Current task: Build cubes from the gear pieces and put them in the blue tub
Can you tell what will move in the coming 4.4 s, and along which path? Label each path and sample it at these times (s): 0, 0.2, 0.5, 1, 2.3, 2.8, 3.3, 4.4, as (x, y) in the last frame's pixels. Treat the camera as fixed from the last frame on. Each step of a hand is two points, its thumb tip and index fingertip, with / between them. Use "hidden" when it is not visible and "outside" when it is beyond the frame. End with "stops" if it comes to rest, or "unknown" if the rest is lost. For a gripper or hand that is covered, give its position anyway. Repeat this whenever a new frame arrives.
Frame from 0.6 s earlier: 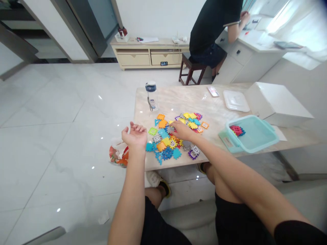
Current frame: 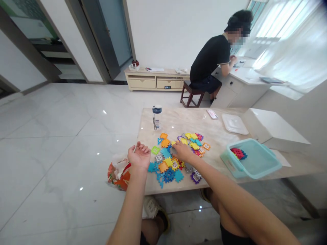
bunch of gray gear pieces: (174, 146) (174, 145) (174, 144) (184, 143) (188, 147) (181, 141) (154, 133) (178, 139)
gray gear piece: hidden hidden hidden hidden hidden hidden (186, 134) (199, 125)
left hand: (138, 144)/(139, 143) (141, 141)/(142, 141) (162, 138)/(161, 140) (185, 139)/(181, 139) (189, 144)/(186, 144) (183, 140)/(179, 139) (153, 132)/(153, 132) (178, 138)/(177, 138)
right hand: (174, 155)/(173, 150) (173, 157)/(172, 152) (174, 150)/(173, 142) (186, 149)/(185, 138) (196, 152)/(190, 144) (194, 152)/(189, 143) (189, 136)/(185, 134) (203, 126)/(201, 124)

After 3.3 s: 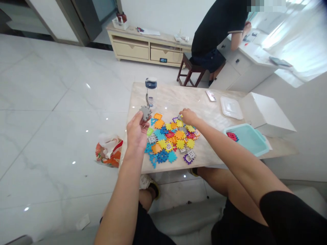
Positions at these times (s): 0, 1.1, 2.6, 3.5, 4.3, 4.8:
bunch of gray gear pieces: (146, 113) (174, 121) (180, 135) (188, 133) (182, 139) (180, 137)
gray gear piece: (180, 116) (199, 106) hidden hidden hidden hidden
left hand: (143, 111)/(144, 111) (174, 120)/(173, 119) (191, 134)/(183, 131) (188, 129)/(189, 134) (182, 126)/(184, 137) (178, 125)/(182, 132)
right hand: (184, 118)/(180, 116) (202, 107)/(201, 105) (184, 145)/(179, 133) (184, 141)/(183, 126) (181, 147)/(180, 136) (180, 143)/(179, 134)

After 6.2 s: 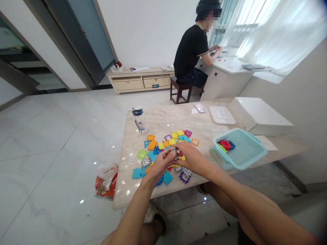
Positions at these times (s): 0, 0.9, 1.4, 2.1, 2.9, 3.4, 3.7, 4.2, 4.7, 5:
bunch of gray gear pieces: (174, 153) (167, 146) (168, 145) (173, 149) (173, 153) (157, 147) (162, 150) (165, 151) (161, 150) (164, 147)
gray square gear piece: (188, 172) (188, 172) (184, 141) hidden hidden hidden hidden hidden hidden hidden
gray square gear piece: hidden hidden (176, 167) (176, 167) (176, 167) (175, 168) (174, 168) (174, 169) (173, 160) (180, 141)
left hand: (177, 153)/(179, 151) (167, 141)/(169, 143) (169, 141)/(170, 139) (178, 156)/(174, 142) (179, 159)/(174, 145) (164, 142)/(158, 140) (163, 143)/(161, 143) (166, 144)/(165, 146) (163, 143)/(163, 145) (168, 144)/(167, 142)
right hand: (172, 160)/(170, 148) (191, 174)/(185, 166) (181, 145)/(184, 140) (173, 142)/(173, 151) (171, 153)/(172, 159) (182, 169)/(180, 170) (179, 168)/(178, 171) (178, 173)/(174, 175) (178, 160)/(177, 160) (182, 140)/(184, 145)

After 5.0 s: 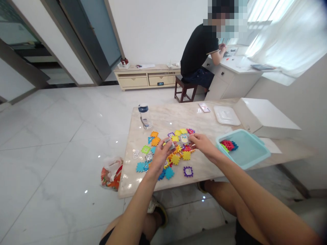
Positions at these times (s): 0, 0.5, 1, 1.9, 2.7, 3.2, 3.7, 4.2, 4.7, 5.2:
bunch of gray gear pieces: (169, 144) (174, 144) (168, 143) outside hidden outside (228, 194) (236, 138) (242, 149) hidden
left hand: (173, 140)/(171, 139) (181, 148)/(174, 139) (176, 147)/(170, 139) outside unknown
right hand: (186, 138)/(188, 143) (181, 145)/(180, 149) (174, 145)/(176, 152) outside unknown

